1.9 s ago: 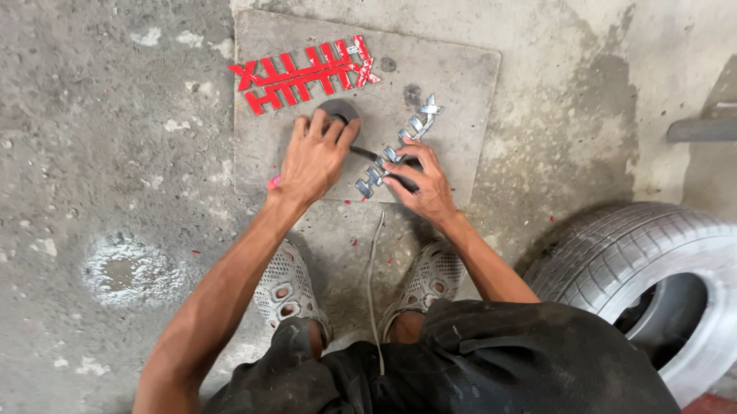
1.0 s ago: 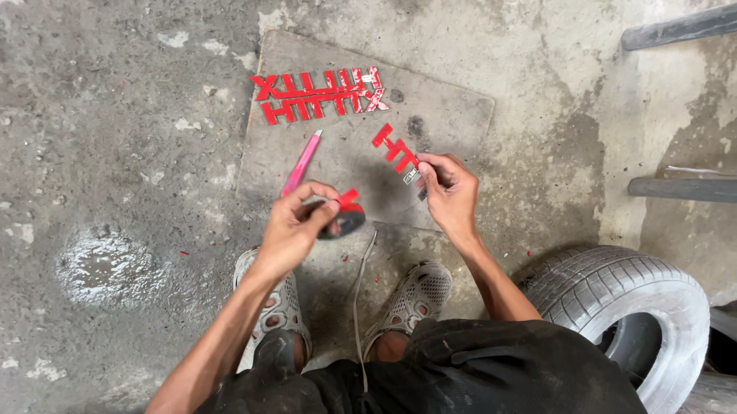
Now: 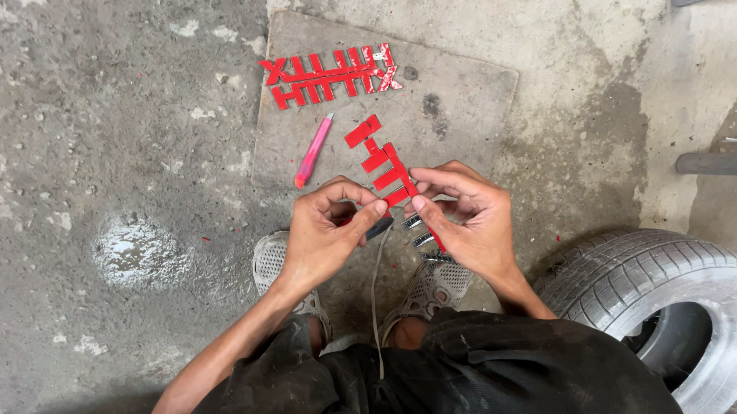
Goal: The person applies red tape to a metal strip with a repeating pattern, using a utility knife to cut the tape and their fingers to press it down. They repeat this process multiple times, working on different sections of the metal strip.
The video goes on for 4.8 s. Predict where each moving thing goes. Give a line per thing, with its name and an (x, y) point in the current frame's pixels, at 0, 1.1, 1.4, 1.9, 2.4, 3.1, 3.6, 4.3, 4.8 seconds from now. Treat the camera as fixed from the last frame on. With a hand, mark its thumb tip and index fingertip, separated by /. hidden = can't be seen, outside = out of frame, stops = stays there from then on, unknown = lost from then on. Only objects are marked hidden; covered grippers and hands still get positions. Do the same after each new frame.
chrome letter emblem strip with red tape backing: (402, 186) (411, 185) (408, 189) (409, 191) (413, 193) (417, 194) (407, 195) stops
roll of red double-sided tape: (364, 222) (355, 225) (355, 223) (355, 225) (358, 227) (358, 229) (354, 230) (351, 231) (347, 229)
left hand: (380, 206)/(376, 209) (385, 210)/(385, 211) (387, 209)/(385, 208) (390, 209)/(386, 209) (392, 211)/(388, 214) (394, 214)/(393, 204) (387, 212)/(384, 211) (383, 214)/(379, 211) (380, 218)/(378, 213)
right hand: (417, 201)/(412, 172) (421, 199)/(421, 171) (418, 203)/(417, 173) (418, 205)/(416, 179) (417, 206)/(416, 189) (423, 202)/(422, 190) (412, 210)/(409, 183) (405, 208)/(404, 196) (403, 206)/(403, 203)

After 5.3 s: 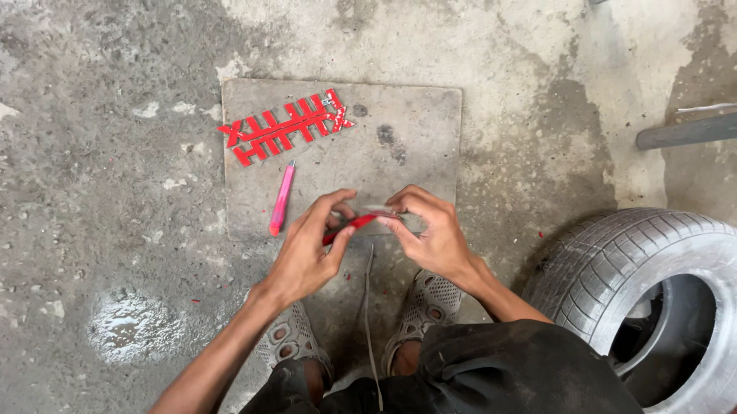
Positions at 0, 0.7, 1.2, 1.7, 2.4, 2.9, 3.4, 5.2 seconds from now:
chrome letter emblem strip with red tape backing: (383, 214) (371, 198) (374, 201) (374, 199) (375, 197) (376, 198) (376, 197) hidden
roll of red double-sided tape: (343, 230) (330, 179) (330, 179) (330, 179) (330, 179) (330, 179) (330, 179) (306, 174)
pink utility knife: (282, 198) (285, 182) (304, 218) (346, 218) (350, 214) (351, 218) (350, 223) (281, 203)
left hand: (351, 231)/(351, 190) (302, 192)/(290, 176) (306, 218)/(304, 204) (344, 224)/(347, 209) (341, 228)/(347, 208) (343, 238)/(349, 211) (341, 245)/(348, 217) (303, 182)/(304, 167)
right hand: (384, 224)/(388, 215) (375, 221)/(359, 203) (371, 223)/(363, 207) (373, 227)/(364, 208) (373, 228)/(364, 210) (373, 228)/(364, 210) (372, 225)/(363, 208) (372, 114)/(369, 102)

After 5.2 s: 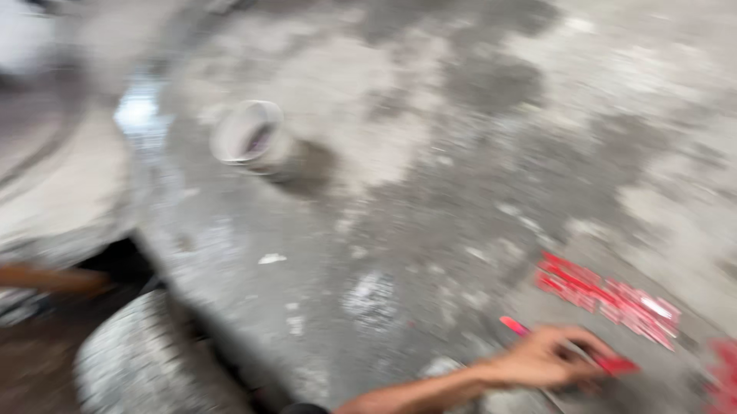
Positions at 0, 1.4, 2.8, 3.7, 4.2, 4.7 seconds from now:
chrome letter emblem strip with red tape backing: hidden (638, 400) (657, 411) (654, 410) outside outside
roll of red double-sided tape: (605, 365) outside outside outside outside outside
left hand: (608, 371)/(617, 361) outside outside outside outside outside
right hand: (725, 386)/(726, 372) outside/(673, 409) outside outside outside outside

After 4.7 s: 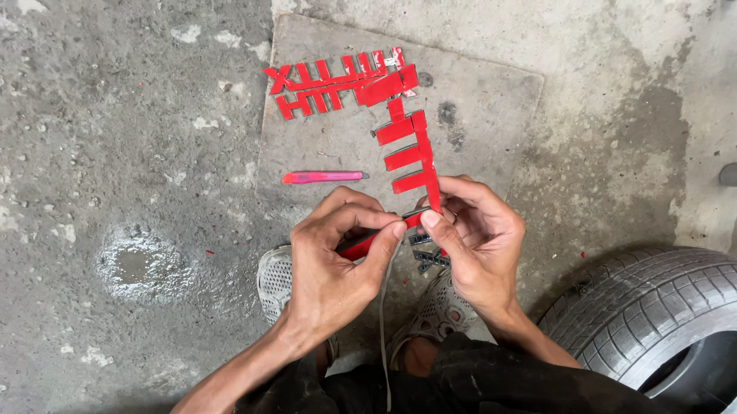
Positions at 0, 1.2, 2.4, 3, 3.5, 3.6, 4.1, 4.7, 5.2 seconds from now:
chrome letter emblem strip with red tape backing: (421, 173) (415, 197) stops
roll of red double-sided tape: (362, 245) (373, 235) (387, 153) stops
pink utility knife: (326, 176) (326, 176) (398, 199) (412, 185) (418, 184) (419, 183) (423, 181) (422, 181) (414, 190)
left hand: (400, 227)/(394, 223) (396, 230)/(400, 219) (381, 206)/(382, 196) (395, 201)/(395, 186) (397, 203)/(395, 190) (396, 202)/(396, 190) (397, 203)/(397, 189) (387, 213)/(396, 194) (385, 219)/(391, 201)
right hand: (425, 216)/(431, 182) (420, 223)/(415, 206) (416, 215)/(411, 188) (414, 215)/(410, 189) (414, 216)/(410, 190) (414, 216)/(410, 189) (415, 216)/(410, 188) (411, 213)/(408, 188) (412, 210)/(410, 187)

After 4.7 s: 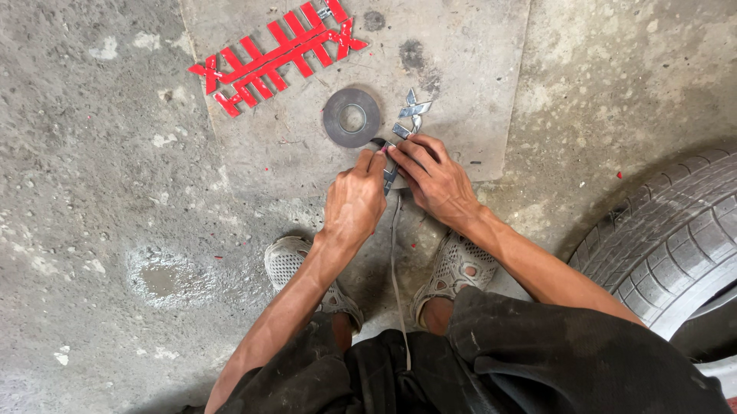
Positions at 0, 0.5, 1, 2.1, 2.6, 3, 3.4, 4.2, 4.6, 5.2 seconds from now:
chrome letter emblem strip with red tape backing: (396, 149) (396, 153) (392, 155) (427, 164) (445, 100) (372, 126) (360, 150) (344, 152) (349, 82) (406, 52)
roll of red double-sided tape: (351, 117) (351, 117) (305, 90) (326, 100) (332, 162) (337, 243) (321, 262) (339, 246) (329, 221) (314, 180)
pink utility knife: (381, 154) (375, 165) (321, 130) (310, 160) stops
left hand: (375, 179)/(379, 157) (374, 186)/(376, 166) (326, 135)/(319, 105) (335, 113)/(325, 73) (314, 161)/(323, 138) (351, 233)/(351, 221) (357, 255)/(346, 238) (372, 256)/(359, 232) (371, 190)/(375, 163) (336, 198)/(320, 164)
right hand: (402, 173)/(390, 148) (401, 169)/(391, 147) (403, 162)/(389, 144) (451, 162)/(437, 153) (457, 165)/(444, 117) (412, 208)/(395, 139) (402, 243)/(377, 164) (402, 247)/(376, 178) (363, 156)/(341, 88) (389, 102)/(380, 28)

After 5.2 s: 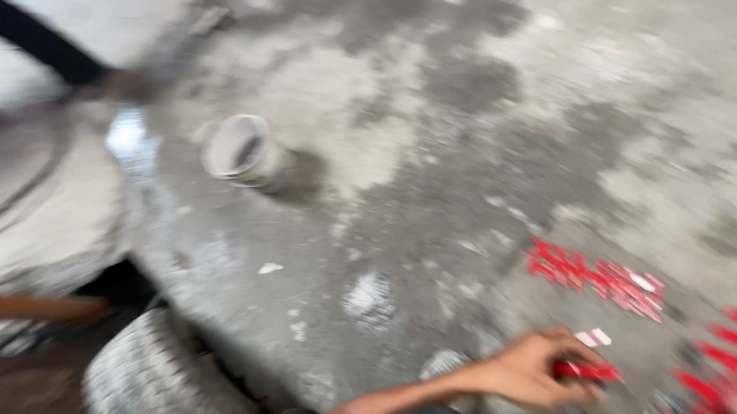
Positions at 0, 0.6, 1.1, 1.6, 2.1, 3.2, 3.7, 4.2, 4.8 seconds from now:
chrome letter emblem strip with red tape backing: (716, 374) (658, 372) (649, 376) (655, 373) (657, 375) (685, 397) outside outside outside
roll of red double-sided tape: (584, 370) outside outside outside outside outside outside (597, 413) (643, 354)
left hand: (584, 396)/(593, 367) outside outside/(609, 411) outside/(624, 412) outside outside outside outside (627, 381)/(664, 384)
right hand: (677, 386)/(700, 346) outside/(670, 401) outside/(656, 411) outside/(655, 412) outside outside outside outside (652, 405)/(665, 410)

